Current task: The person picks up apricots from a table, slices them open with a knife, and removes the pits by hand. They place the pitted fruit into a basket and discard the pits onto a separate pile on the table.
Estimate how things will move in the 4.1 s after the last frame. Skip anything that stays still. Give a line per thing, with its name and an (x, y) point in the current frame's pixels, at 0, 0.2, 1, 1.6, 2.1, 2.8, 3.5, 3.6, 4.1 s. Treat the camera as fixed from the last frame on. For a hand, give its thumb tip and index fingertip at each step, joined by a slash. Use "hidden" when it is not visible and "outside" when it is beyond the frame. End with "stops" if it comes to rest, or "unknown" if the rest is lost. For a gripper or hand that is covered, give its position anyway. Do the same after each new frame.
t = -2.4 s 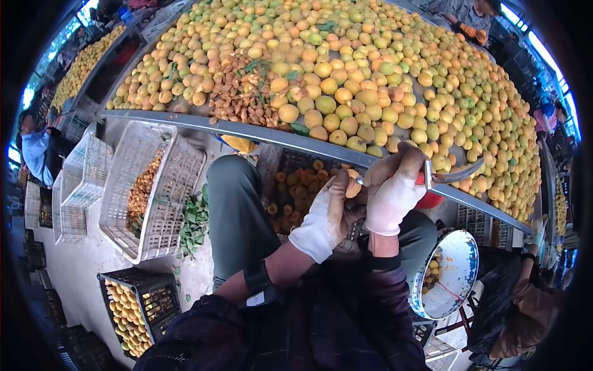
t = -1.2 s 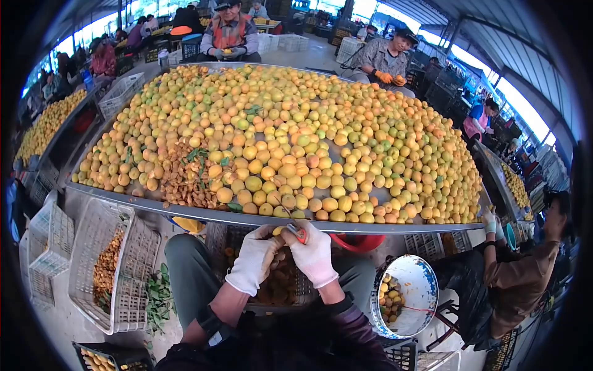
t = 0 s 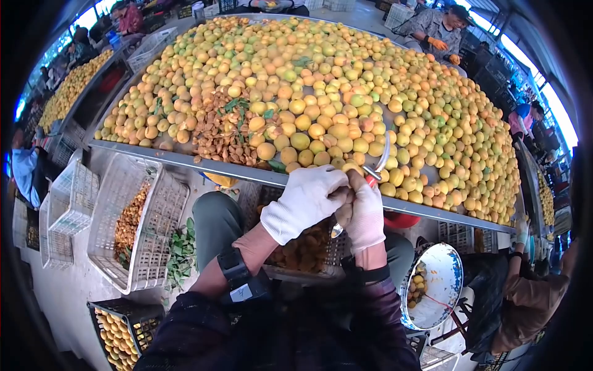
red-handled curved knife: (372, 176) (383, 172) (378, 214) (393, 201) (391, 215) (378, 164) stops
yellow apricot: (352, 171) (365, 167) hidden hidden hidden hidden hidden hidden hidden
yellow apricot: hidden hidden hidden (369, 190) (369, 207) (337, 169) (335, 158) stops
left hand: (341, 189)/(339, 183) (298, 151)/(300, 150) (345, 140)/(343, 120) (347, 192)/(360, 165) (352, 216)/(359, 182) (342, 175)/(332, 157) (340, 159)/(335, 159) (340, 155)/(332, 159) (346, 153)/(330, 160)
right hand: (353, 173)/(351, 180) (367, 163)/(367, 172) (362, 215)/(357, 208) (362, 208)/(360, 192) (394, 214)/(363, 211) (397, 161)/(406, 153) (503, 137)/(507, 139) (500, 129)/(505, 130) (488, 119)/(496, 124)

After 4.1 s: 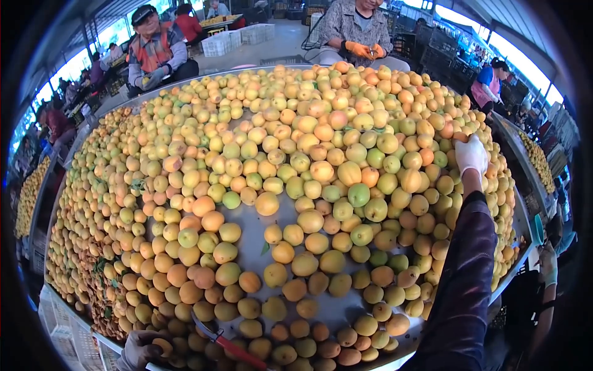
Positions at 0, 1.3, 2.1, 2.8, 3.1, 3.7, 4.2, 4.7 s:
red-handled curved knife: (229, 346) (229, 346) (229, 346) outside outside outside outside outside
yellow apricot: (161, 348) (136, 333) (97, 329) outside outside outside hidden outside
bright orange apricot: (461, 138) (210, 363) (129, 339) stops
left hand: (162, 351)/(167, 342) (134, 340)/(136, 322) (93, 331)/(93, 319) (100, 366)/(116, 363) unknown
right hand: (456, 139)/(470, 139) (191, 370)/(190, 359) (133, 340)/(132, 328) outside outside outside unknown

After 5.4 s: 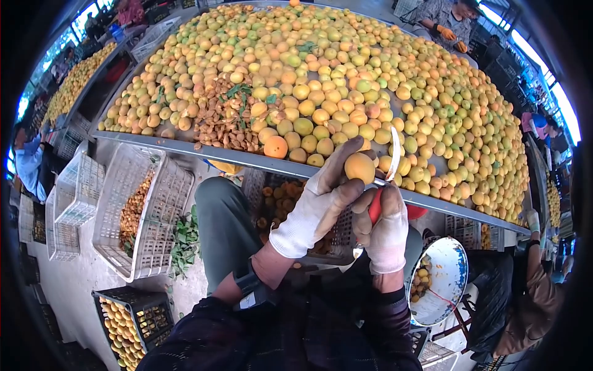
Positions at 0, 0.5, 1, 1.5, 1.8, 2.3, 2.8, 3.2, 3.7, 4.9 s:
red-handled curved knife: (383, 188) (362, 198) (359, 196) (366, 200) (367, 211) (375, 223) (453, 192) (431, 178) (410, 167) (396, 168)
yellow apricot: (359, 168) (335, 162) (342, 168) (357, 179) (356, 190) (360, 208) (364, 212) (353, 201) (347, 197) (353, 182)
left hand: (360, 182)/(357, 144) (320, 159)/(341, 155) (327, 162)/(351, 171) (357, 194)/(360, 175) (356, 191)/(363, 178) (363, 218)/(366, 202) (358, 190)/(375, 203) (340, 179)/(359, 192) (349, 185)/(358, 184) (345, 167)/(358, 179)
right hand: (397, 185)/(366, 205) (353, 209)/(361, 184) (349, 207)/(359, 190) (360, 210)/(355, 197) (365, 221)/(359, 209) (373, 232)/(369, 228) (462, 181)/(440, 169) (425, 161)/(408, 155) (406, 147)/(390, 169) (414, 147)/(397, 146)

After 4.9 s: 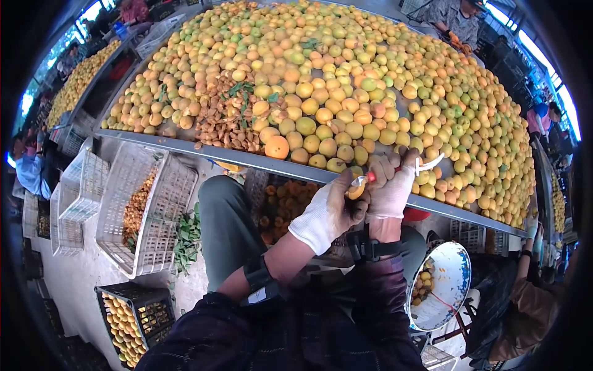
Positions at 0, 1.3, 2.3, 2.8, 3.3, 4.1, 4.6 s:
red-handled curved knife: (400, 171) (405, 199) (407, 222) (387, 226) (379, 232) (381, 244) (377, 248)
yellow apricot: (355, 185) (378, 184) hidden hidden hidden hidden hidden
yellow apricot: hidden hidden (379, 211) (361, 193) (367, 202) (376, 214) (374, 227)
left hand: (348, 169)/(360, 182) (364, 201)/(366, 154) (371, 225)/(376, 190) (343, 187)/(365, 184) (349, 198)/(374, 188) (365, 218)/(385, 207) (370, 236)/(385, 215)
right hand: (419, 150)/(402, 149) (379, 199)/(376, 179) (397, 213)/(383, 229) (376, 234)/(377, 224) (370, 234)/(371, 224) (368, 242)/(380, 230) (371, 253)/(366, 244)

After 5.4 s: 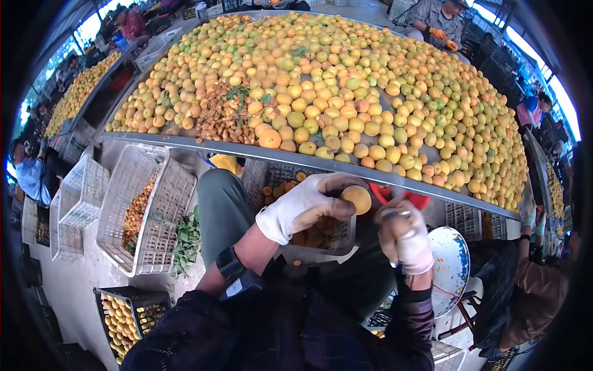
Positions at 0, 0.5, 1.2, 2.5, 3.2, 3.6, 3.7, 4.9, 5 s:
red-handled curved knife: (389, 213) (421, 164) (398, 153) (371, 168) (354, 189) (384, 186) (386, 182) (375, 177) (384, 174)
yellow apricot: (356, 199) (347, 201) (336, 191) (326, 189) (328, 196) hidden hidden hidden hidden
yellow apricot: hidden hidden hidden hidden hidden (335, 138) (328, 133) (357, 161) (357, 160)
left hand: (353, 216)/(367, 193) (338, 183)/(354, 194) (327, 177)/(344, 181) (318, 174)/(328, 181) (299, 137)/(296, 116) (336, 143)/(335, 129) (332, 138)/(335, 123) (352, 166)/(357, 146) (343, 159)/(346, 144)
right hand: (389, 213)/(380, 217) (432, 152)/(402, 139) (414, 145)/(387, 130) (382, 144)/(367, 146) (339, 195)/(342, 180) (361, 183)/(360, 179) (366, 177)/(364, 174) (378, 161)/(355, 164) (372, 175)/(358, 167)

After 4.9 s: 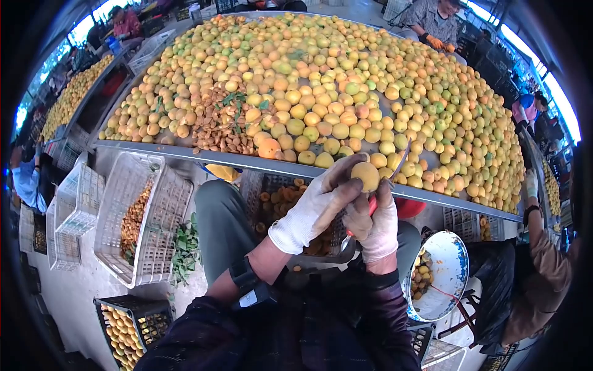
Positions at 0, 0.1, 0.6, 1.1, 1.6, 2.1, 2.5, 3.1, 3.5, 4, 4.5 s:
red-handled curved knife: (381, 191) (391, 191) (394, 196) (359, 208) (355, 208) (358, 216) (362, 220) (445, 195) (414, 173) (406, 176) (384, 177)
yellow apricot: (364, 177) (364, 176) (360, 185) (343, 177) (348, 191) (351, 200) (353, 201) (352, 212) (349, 218) (337, 202) (318, 176)
left hand: (360, 185)/(363, 161) (351, 178)/(352, 158) (357, 189)/(361, 167) (330, 172)/(346, 172) (352, 199)/(353, 180) (352, 208)/(357, 194) (354, 212)/(362, 200) (344, 192)/(361, 200) (341, 197)/(355, 209) (342, 195)/(348, 192) (309, 165)/(319, 169)
right hand: (384, 175)/(360, 178) (378, 192)/(364, 183) (367, 201)/(362, 186) (351, 216)/(359, 202) (351, 215)/(354, 207) (353, 224)/(348, 217) (362, 232)/(357, 225) (464, 191)/(428, 168) (413, 170)/(396, 160) (404, 159)/(377, 162) (364, 159)/(354, 168)

